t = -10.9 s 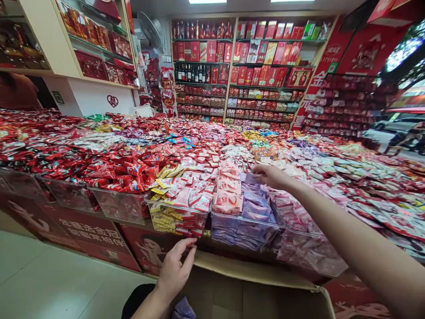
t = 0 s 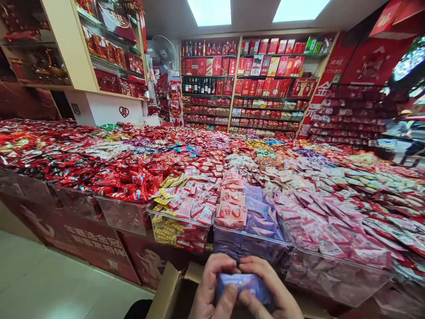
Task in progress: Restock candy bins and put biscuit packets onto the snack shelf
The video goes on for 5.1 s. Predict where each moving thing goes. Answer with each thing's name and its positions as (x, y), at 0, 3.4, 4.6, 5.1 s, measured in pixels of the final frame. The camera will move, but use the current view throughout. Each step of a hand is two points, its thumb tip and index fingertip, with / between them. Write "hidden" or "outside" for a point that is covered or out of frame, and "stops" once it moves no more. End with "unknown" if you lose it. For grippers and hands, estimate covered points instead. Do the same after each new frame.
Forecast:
purple candy packet: (240, 287) (231, 310) outside hidden
left hand: (233, 276)/(233, 253) (224, 294)/(221, 273) (252, 300)/(249, 281) (228, 177)/(227, 177)
right hand: (248, 287)/(245, 267) (252, 281)/(247, 259) outside/(240, 311) unknown

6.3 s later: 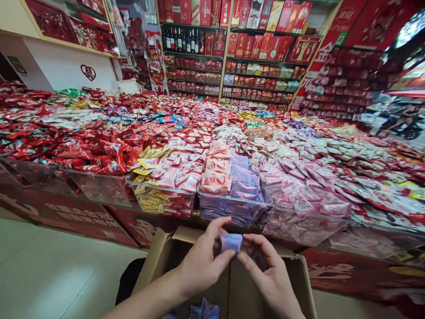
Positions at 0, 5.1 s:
right hand: (241, 256)/(241, 240) (241, 228)/(239, 227)

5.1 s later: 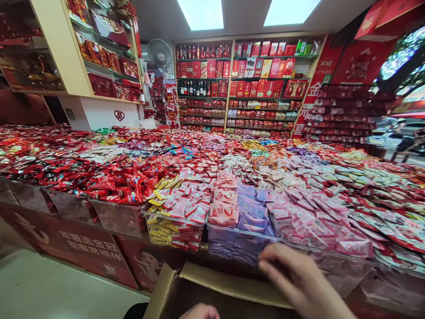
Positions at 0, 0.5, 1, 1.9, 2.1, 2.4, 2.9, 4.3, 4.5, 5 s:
purple candy packet: hidden hidden (239, 304) (233, 293) (238, 298) (251, 270) (244, 274) (262, 194) stops
purple candy packet: hidden hidden outside outside outside outside (214, 318) (187, 275) stops

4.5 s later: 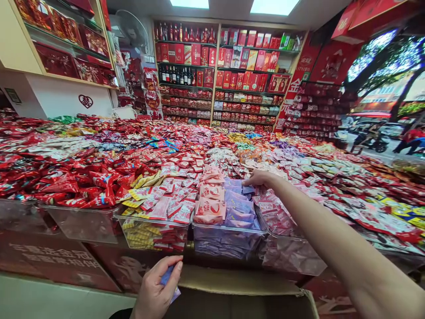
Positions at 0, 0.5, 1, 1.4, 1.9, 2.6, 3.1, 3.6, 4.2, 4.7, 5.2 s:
purple candy packet: (171, 282) (171, 282) (179, 288) (243, 255) (276, 290) (243, 312) outside (255, 191) (253, 193) (251, 199) (250, 200)
left hand: (182, 267)/(183, 261) (182, 267)/(183, 260) (180, 270)/(183, 256) (246, 267)/(237, 243) outside outside outside (174, 270)/(176, 265) stops
right hand: (242, 186)/(251, 187) (241, 184)/(251, 186) (246, 188)/(246, 185) (248, 275)/(246, 268) (286, 316)/(282, 300) outside (261, 314)/outside (260, 193)/(259, 196) (257, 196)/(257, 196) (257, 201)/(257, 204) (241, 179)/(241, 181)

